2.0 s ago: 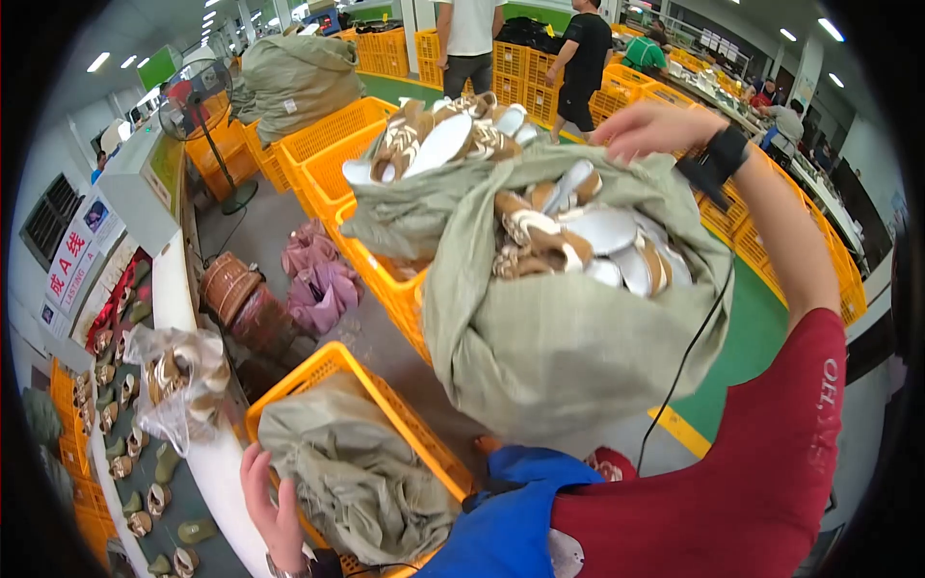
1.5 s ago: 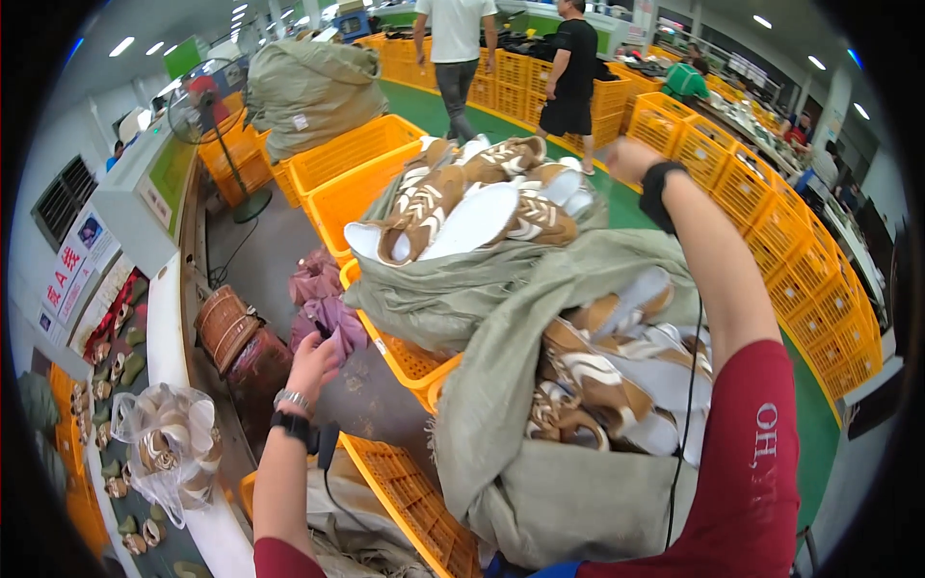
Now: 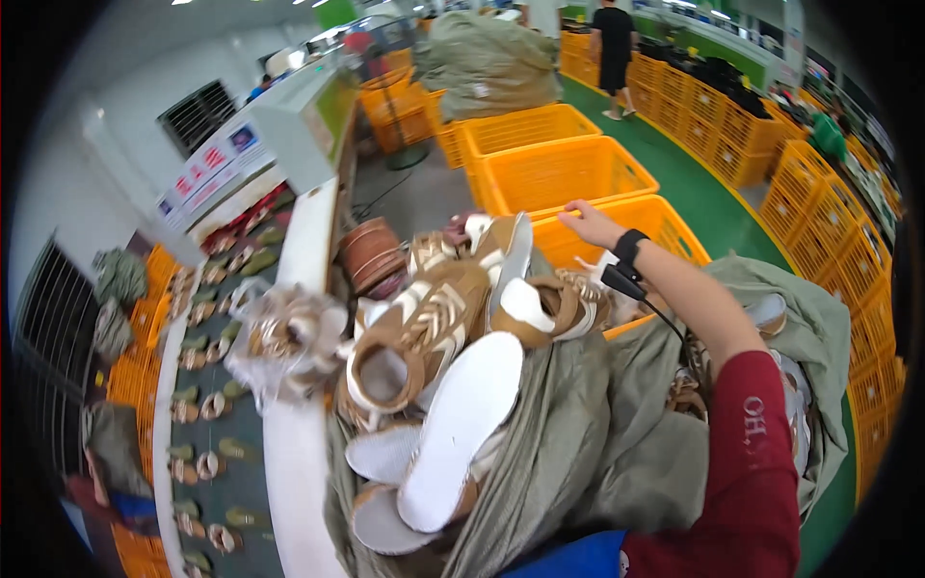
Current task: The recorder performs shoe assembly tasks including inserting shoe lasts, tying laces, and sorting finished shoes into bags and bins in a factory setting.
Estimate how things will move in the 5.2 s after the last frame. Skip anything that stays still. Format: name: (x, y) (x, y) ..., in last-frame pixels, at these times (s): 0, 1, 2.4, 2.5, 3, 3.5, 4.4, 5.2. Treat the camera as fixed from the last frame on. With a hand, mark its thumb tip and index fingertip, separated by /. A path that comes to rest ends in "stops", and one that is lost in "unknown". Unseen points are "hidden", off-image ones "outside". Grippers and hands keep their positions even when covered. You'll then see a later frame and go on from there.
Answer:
green woven sack of sneakers: (484, 426) (423, 520) (411, 504) stops
brown and white sneaker: (549, 306) (549, 306) (440, 469) (441, 468) (436, 418) outside outside outside
brown and white sneaker: hidden hidden hidden hidden hidden hidden (311, 377) outside
left hand: outside/(358, 565) outside/(363, 573) outside outside outside outside outside outside
right hand: (565, 221)/(570, 217) (436, 421)/(431, 406) (482, 466)/(439, 430) (477, 467)/(439, 436) (435, 500)/(425, 444) outside (322, 353)/(310, 347) outside

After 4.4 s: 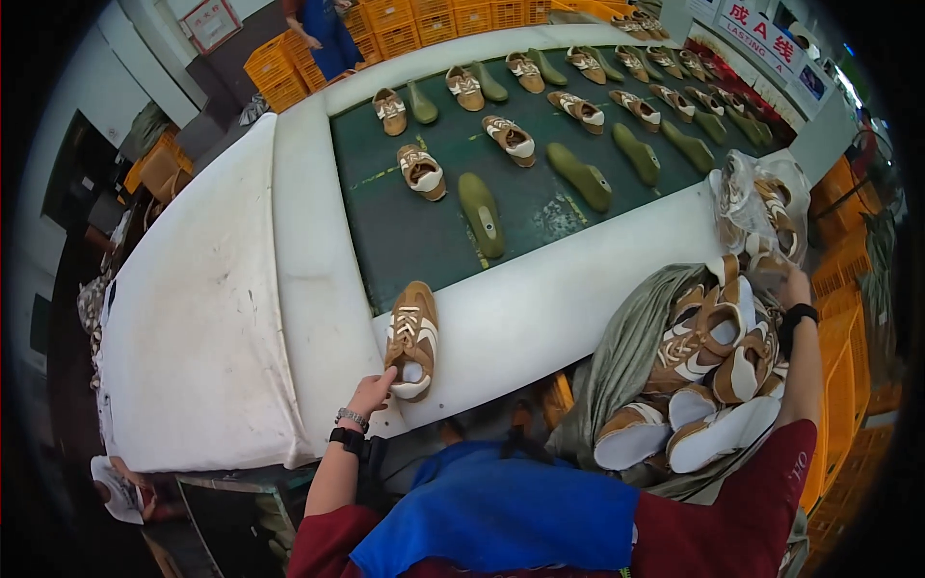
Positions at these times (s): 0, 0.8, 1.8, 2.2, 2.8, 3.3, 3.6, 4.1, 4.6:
brown and white sneaker: (412, 340) (441, 343) (456, 332) (473, 349) (473, 349) (473, 349) (473, 349) hidden hidden
brown and white sneaker: (766, 267) (490, 313) (512, 332) (536, 375) stops
brown and white sneaker: (633, 436) (633, 436) (633, 436) (623, 451) (462, 392) (425, 376) (425, 387) (434, 396) (434, 396)
brown and white sneaker: (723, 433) (723, 433) (723, 433) (723, 433) (723, 433) (709, 435) (703, 434) (482, 346) (527, 348)
left hand: (398, 372)/(393, 378) (434, 375)/(424, 380) (454, 374)/(444, 382) (466, 397)/(464, 393) (419, 382)/(431, 354) (415, 386)/(415, 376) (409, 388)/(412, 382) (419, 385)/(421, 373) (398, 379)/(404, 358)
right hand: (789, 280)/(786, 263) (502, 286)/(525, 276) (485, 377)/(487, 359) (593, 454)/(620, 434) (563, 424)/(575, 394) (686, 435)/(729, 443) (705, 456)/(718, 447) (459, 359)/(457, 327) (665, 422)/(667, 410)

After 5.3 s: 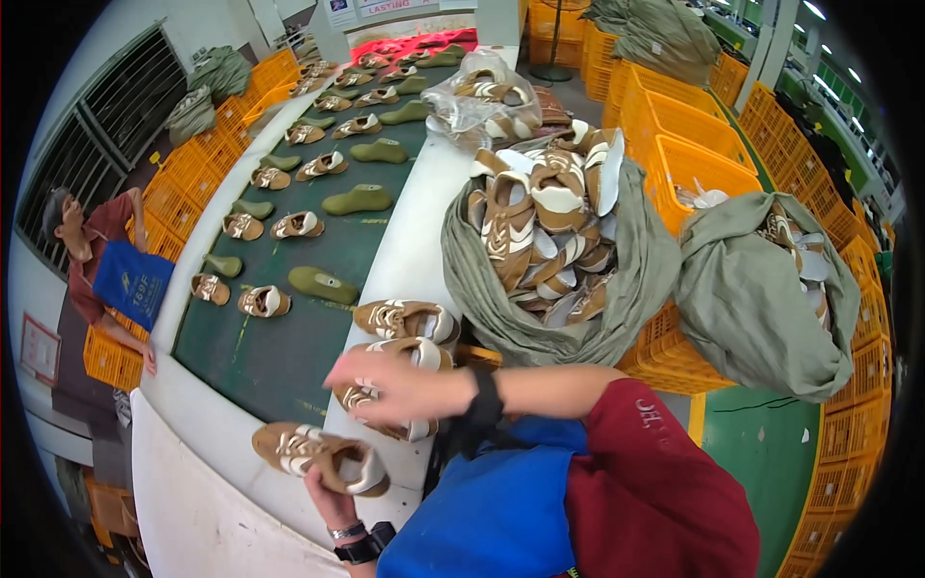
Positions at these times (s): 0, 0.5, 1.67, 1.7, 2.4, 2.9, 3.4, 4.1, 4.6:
brown and white sneaker: (393, 420) (393, 420) (413, 387) (410, 389) (406, 390) stops
brown and white sneaker: (321, 457) (354, 449) (374, 441) stops
brown and white sneaker: (558, 188) (540, 173) (392, 296) stops
brown and white sneaker: (509, 225) (509, 225) (528, 182) (528, 189) (535, 177) (542, 167) (346, 377) (330, 386) (330, 386)
brown and white sneaker: hidden hidden hidden hidden (363, 387) (331, 420) (323, 466) (307, 473) (304, 454)
brown and white sneaker: hidden hidden hidden hidden hidden hidden (516, 221) (503, 209) (347, 351)
left hand: (312, 468)/(320, 446) (345, 465)/(353, 468) (442, 430)/(437, 403) (440, 426)/(434, 403) (363, 409)/(365, 384) (330, 447)/(341, 419) (332, 490)/(333, 464) (305, 491)/(310, 470) (301, 479)/(308, 456)
right hand: (357, 416)/(334, 383) (544, 214)/(553, 203) (571, 190)/(566, 180) (576, 190)/(567, 186) (469, 298)/(460, 289) (575, 145)/(573, 150) (322, 348)/(326, 324) (516, 248)/(521, 215) (383, 353)/(370, 328)

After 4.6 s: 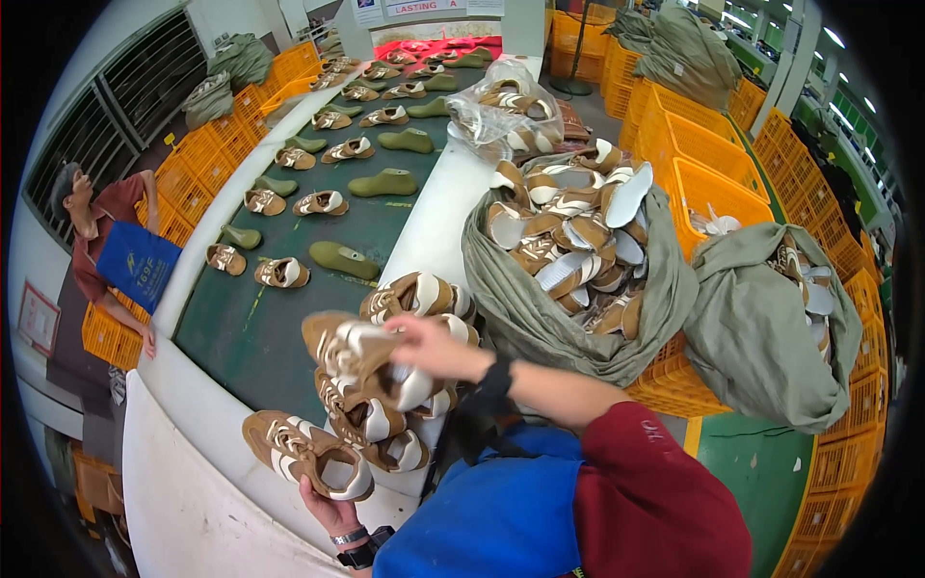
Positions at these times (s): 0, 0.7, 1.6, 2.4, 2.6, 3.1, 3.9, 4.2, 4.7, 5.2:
brown and white sneaker: (358, 407) (358, 407) (358, 407) (358, 407) (358, 407) (358, 407) (358, 407) (264, 552) (327, 474) hidden
brown and white sneaker: (306, 452) (297, 464) (299, 443) (307, 540) (322, 537) (262, 514) (253, 469) stops
brown and white sneaker: (361, 354) (365, 376) stops
brown and white sneaker: (627, 195) (620, 191) (458, 280) (324, 409) (315, 403) (364, 430) (365, 431) (362, 428) (375, 431) (375, 431)
left hand: (302, 478)/(310, 454) (292, 487)/(299, 463) (276, 478)/(290, 452) (301, 558)/(302, 540) (316, 548)/(320, 534) (256, 520)/(258, 511) (252, 505)/(239, 511) (342, 521)/(308, 519) (342, 498)/(325, 493) (388, 443)/(374, 416)
right hand: (397, 358)/(384, 332) (604, 209)/(622, 198) (532, 193)/(523, 207) (317, 415)/(311, 399) (349, 413)/(339, 401) (427, 445)/(418, 438) (423, 455)/(411, 446) (419, 452)/(407, 444) (448, 414)/(427, 400) (575, 246)/(572, 229)

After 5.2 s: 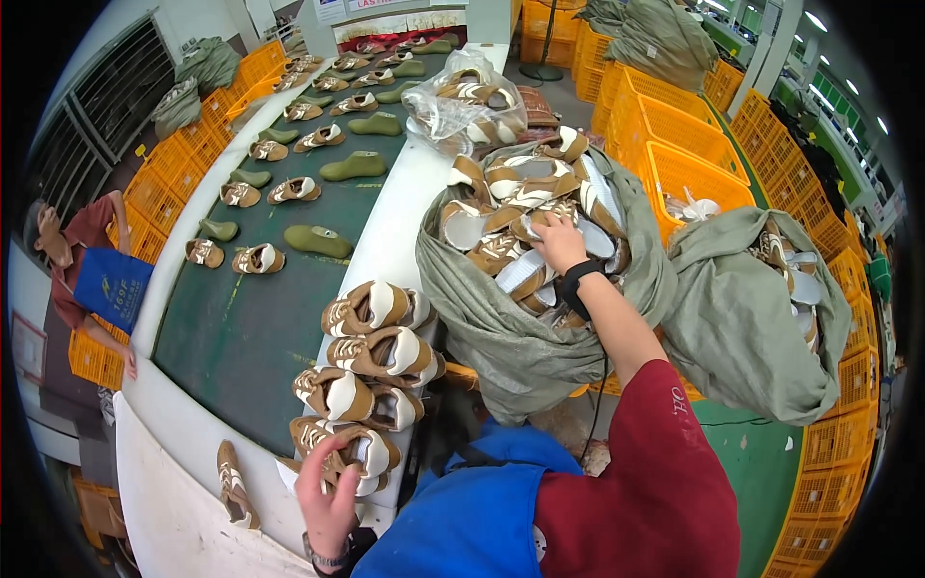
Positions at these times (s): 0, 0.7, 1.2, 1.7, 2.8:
brown and white sneaker: (542, 224) (530, 233) (322, 445) (290, 487) (319, 496)
brown and white sneaker: hidden (557, 284) (386, 443) (290, 407) (326, 425)
left hand: (343, 469)/(327, 443) (363, 423)/(330, 376) (320, 475)/(318, 446) (295, 508)/(289, 495) (295, 498)/(283, 480)
right hand: (538, 244)/(535, 227) (627, 210)/(610, 197) (402, 431)/(377, 425) (327, 416)/(305, 376) (560, 299)/(548, 269)

